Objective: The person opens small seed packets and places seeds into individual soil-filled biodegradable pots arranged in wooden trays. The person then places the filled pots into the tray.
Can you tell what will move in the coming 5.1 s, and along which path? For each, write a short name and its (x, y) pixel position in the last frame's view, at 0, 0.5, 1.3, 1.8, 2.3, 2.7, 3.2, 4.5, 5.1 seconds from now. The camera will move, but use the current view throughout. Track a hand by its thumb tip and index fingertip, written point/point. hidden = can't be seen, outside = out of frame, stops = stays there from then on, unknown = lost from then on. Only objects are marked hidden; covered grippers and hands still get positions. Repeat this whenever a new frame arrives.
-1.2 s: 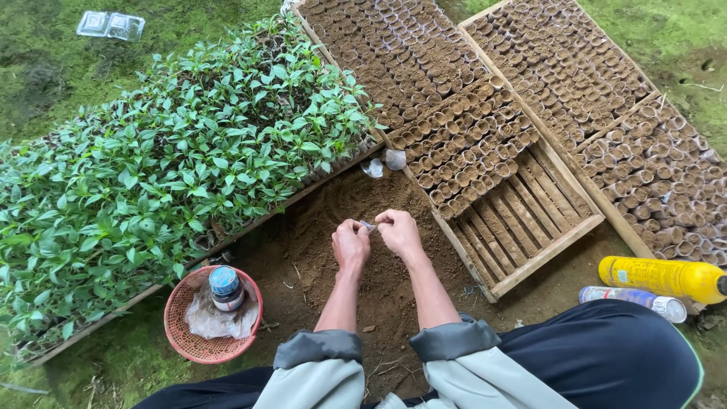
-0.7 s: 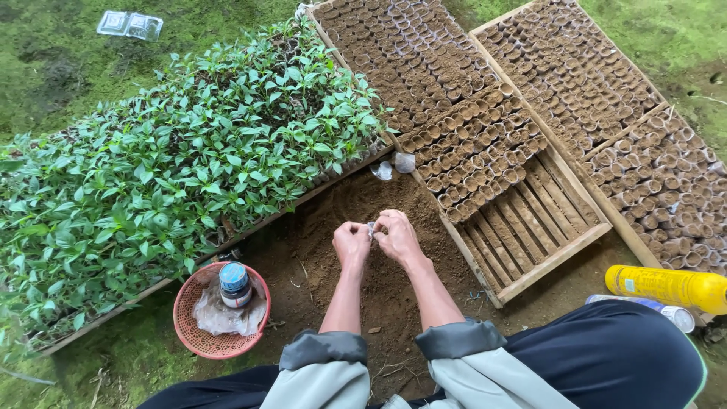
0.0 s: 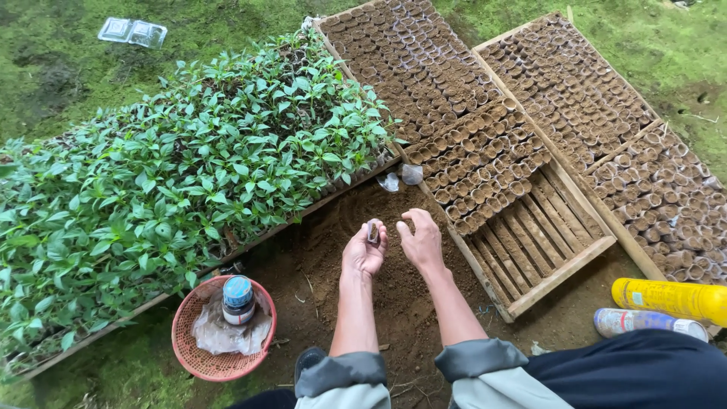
small translucent seedling pot bag: (373, 233) (367, 223) (364, 225) (370, 221) (373, 221) (376, 220) (377, 232) (332, 230) (345, 220)
left hand: (365, 224)/(374, 220) (359, 220)/(368, 213) (350, 216)/(361, 210) (354, 213)/(364, 209) (358, 213)/(368, 208) (360, 213)/(370, 210) (365, 220)/(372, 222) (317, 227)/(328, 219) (326, 218)/(337, 208)
right hand: (400, 225)/(402, 218) (374, 242)/(379, 214) (373, 219)/(380, 223) (378, 225)/(382, 224) (382, 211)/(377, 207) (381, 214)/(376, 211) (376, 231)/(374, 229) (359, 223)/(369, 224) (350, 219)/(359, 218)

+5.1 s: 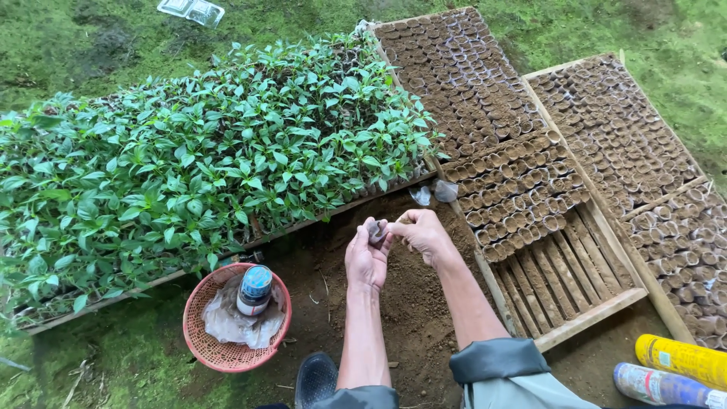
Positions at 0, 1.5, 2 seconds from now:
left hand: (358, 226)/(370, 218) (375, 230)/(382, 223) (375, 230)/(382, 223)
right hand: (387, 232)/(396, 232) (397, 224)/(392, 216) (397, 232)/(391, 225)

